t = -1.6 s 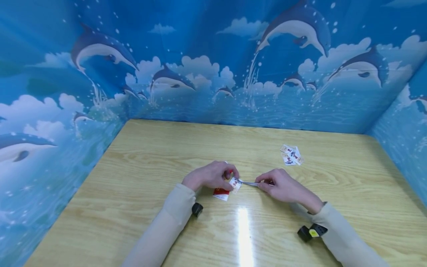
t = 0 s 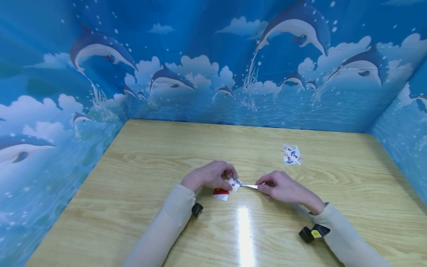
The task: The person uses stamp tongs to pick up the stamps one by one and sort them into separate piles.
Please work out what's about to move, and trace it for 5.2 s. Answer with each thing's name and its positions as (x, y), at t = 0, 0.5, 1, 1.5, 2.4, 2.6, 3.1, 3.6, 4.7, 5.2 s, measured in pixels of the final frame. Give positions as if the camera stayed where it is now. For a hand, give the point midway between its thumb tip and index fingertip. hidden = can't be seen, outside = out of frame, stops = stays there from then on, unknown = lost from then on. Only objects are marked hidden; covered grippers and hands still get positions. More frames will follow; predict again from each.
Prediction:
metal stamp tongs: (254, 186) (257, 185) (268, 179) (281, 173) (298, 161) (300, 161) (302, 162) (304, 166) (282, 175) (271, 183)
white illustrated stamp: (234, 185) (237, 184) (247, 177) (261, 168) (277, 154) (279, 154) (283, 154) stops
left hand: (234, 186) (232, 184) (228, 183) (220, 192) stops
right hand: (256, 187) (258, 185) (270, 181) (283, 174) (300, 161) (302, 161) (304, 162) (306, 167) (283, 177) (271, 184)

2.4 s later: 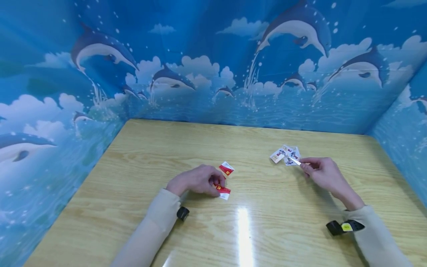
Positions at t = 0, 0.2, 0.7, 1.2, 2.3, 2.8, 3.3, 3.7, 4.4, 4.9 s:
metal stamp tongs: (298, 162) (300, 162) (302, 162) (304, 167) (282, 176) (271, 183) (260, 191) (254, 193) (246, 194) (243, 192)
right hand: (300, 162) (302, 162) (304, 162) (306, 168) (283, 178) (271, 185) (261, 194) (256, 196) (247, 196) (245, 195)

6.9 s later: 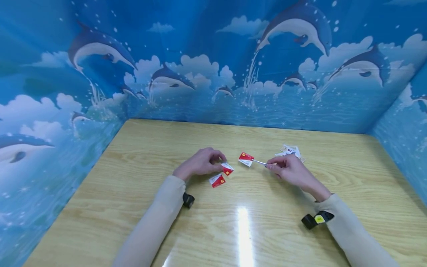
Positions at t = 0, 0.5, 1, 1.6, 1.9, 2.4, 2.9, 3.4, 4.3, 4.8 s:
metal stamp tongs: (266, 164) (259, 156) (254, 152) (247, 145) (244, 143) (249, 143) (255, 153) (251, 167) (246, 171) (246, 170)
red and white stamp: (246, 159) (240, 150) (236, 147) (230, 140) stops
right hand: (267, 166) (260, 157) (255, 153) (247, 146) (245, 144) (250, 145) (256, 156) (253, 170) (246, 174) (246, 174)

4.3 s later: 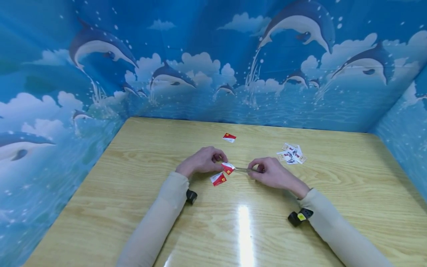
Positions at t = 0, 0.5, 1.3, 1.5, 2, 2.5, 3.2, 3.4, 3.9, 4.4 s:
metal stamp tongs: (247, 170) (247, 169) (251, 161) (250, 156) (249, 149) (247, 146) (249, 146) (250, 148) (251, 161) (247, 173)
red and white stamp: (228, 168) (228, 168) (231, 160) (232, 154) (232, 146) stops
left hand: (225, 167) (225, 167) (220, 170) (220, 175) (219, 178) stops
right hand: (248, 173) (248, 172) (251, 164) (251, 158) (250, 151) (247, 147) (249, 148) (251, 150) (251, 163) (248, 176)

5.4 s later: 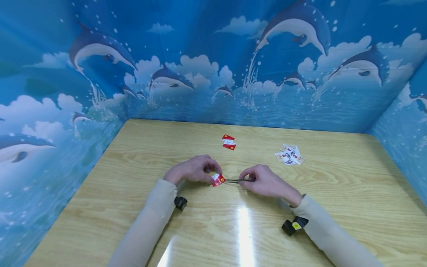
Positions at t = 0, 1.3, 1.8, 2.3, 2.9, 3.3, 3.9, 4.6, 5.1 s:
metal stamp tongs: (239, 180) (240, 176) (245, 162) (244, 151) (240, 146) (244, 147) (242, 145) (257, 159) (264, 182)
red and white stamp: (218, 179) (220, 177) (225, 161) (224, 147) (224, 142) stops
left hand: (217, 179) (218, 174) (216, 157) (213, 143) (213, 142) (213, 143) (211, 144) (212, 153) (218, 164)
right hand: (239, 185) (240, 179) (245, 165) (242, 152) (240, 147) (242, 148) (241, 147) (256, 160) (262, 178)

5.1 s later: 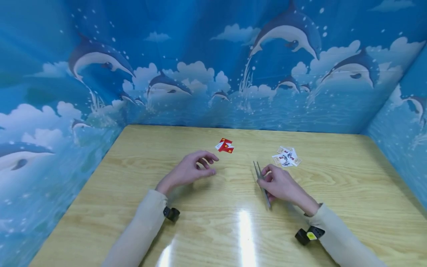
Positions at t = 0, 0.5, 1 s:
metal stamp tongs: (262, 184) (261, 196) (260, 201)
left hand: (216, 167) (226, 183) (230, 190)
right hand: (259, 180) (259, 190) (257, 192)

